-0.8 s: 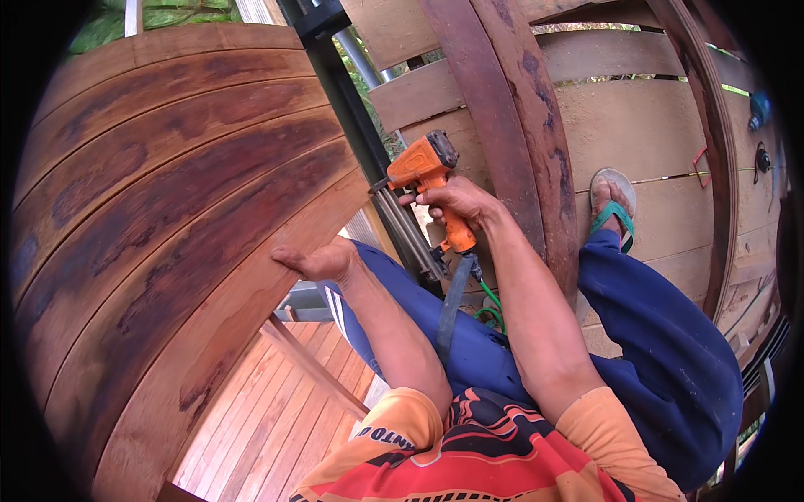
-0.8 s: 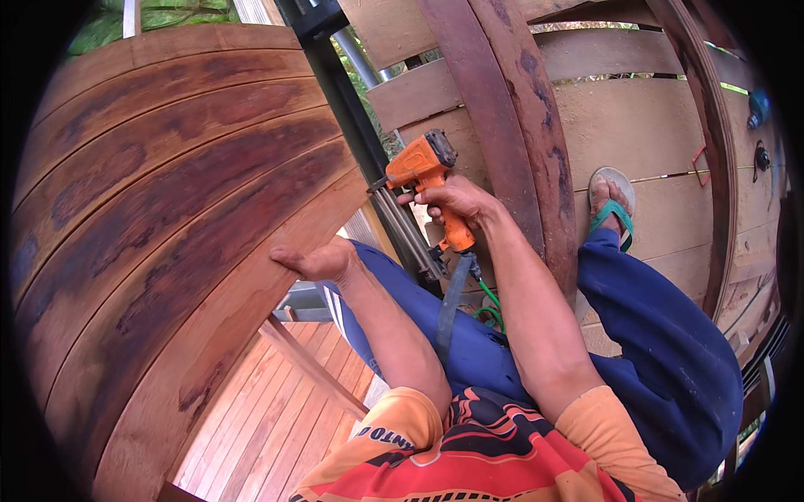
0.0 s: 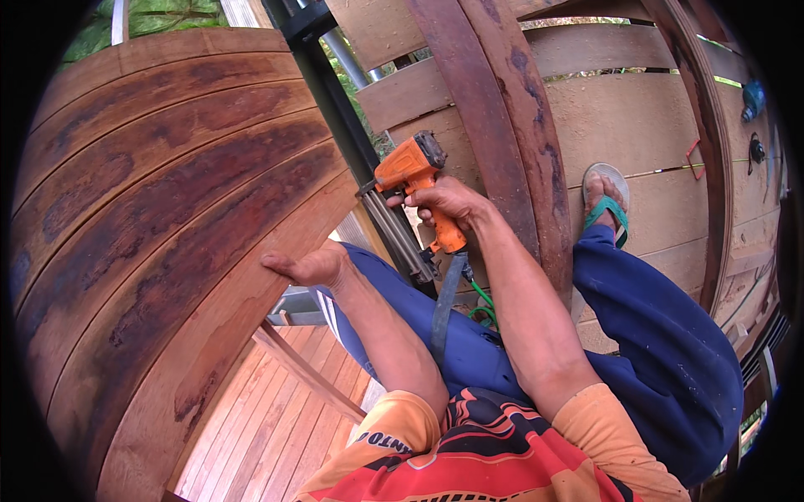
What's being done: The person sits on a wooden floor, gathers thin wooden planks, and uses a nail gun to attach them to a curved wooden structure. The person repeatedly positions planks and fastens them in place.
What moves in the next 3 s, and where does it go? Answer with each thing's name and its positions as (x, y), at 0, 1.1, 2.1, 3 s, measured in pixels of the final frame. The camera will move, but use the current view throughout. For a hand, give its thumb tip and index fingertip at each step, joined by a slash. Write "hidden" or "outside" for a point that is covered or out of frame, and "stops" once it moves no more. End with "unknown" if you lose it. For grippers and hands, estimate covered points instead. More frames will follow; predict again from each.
orange pneumatic nail gun: (412, 183) (416, 174) (408, 173) (313, 175)
right hand: (414, 205)/(396, 187) (413, 197)/(396, 177) (407, 194)/(392, 179) (332, 193)/(306, 182)

